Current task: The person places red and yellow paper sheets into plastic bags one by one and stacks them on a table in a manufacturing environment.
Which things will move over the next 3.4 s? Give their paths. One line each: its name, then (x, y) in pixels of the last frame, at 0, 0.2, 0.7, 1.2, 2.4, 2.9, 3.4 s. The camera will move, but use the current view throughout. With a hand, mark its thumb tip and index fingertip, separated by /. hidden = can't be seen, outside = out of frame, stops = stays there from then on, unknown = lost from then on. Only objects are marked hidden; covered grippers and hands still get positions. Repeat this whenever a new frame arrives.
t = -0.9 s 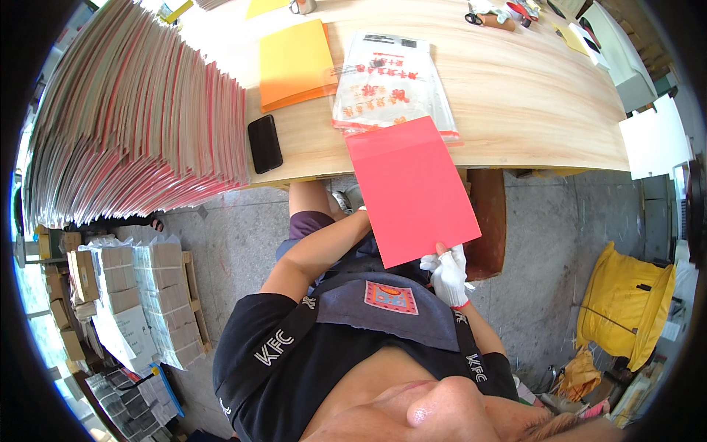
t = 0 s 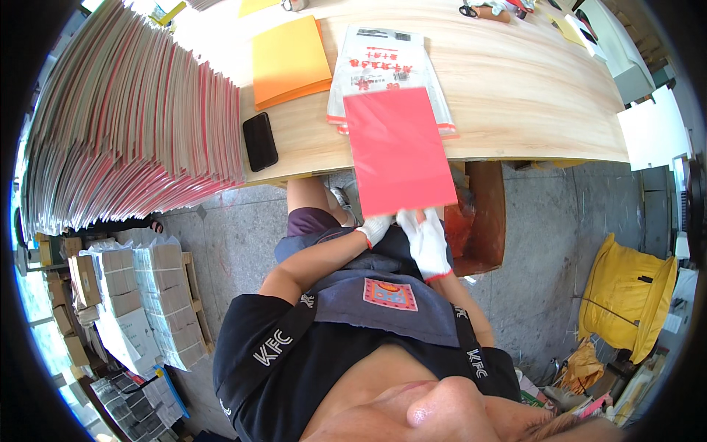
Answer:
red paper sheets in clear plastic bag: (399, 150) (399, 121) (397, 120) (393, 123) (389, 129) (388, 126) hidden
left hand: (395, 198)/(401, 194) (399, 195)/(405, 193) (352, 183)/(354, 182) (353, 184)/(356, 188) (348, 186)/(351, 178) (345, 171)/(347, 160) unknown
right hand: (423, 209)/(417, 198) (426, 179)/(414, 172) (368, 190)/(368, 184) (438, 185)/(434, 178) (433, 188)/(436, 181) (433, 171)/(426, 170) outside

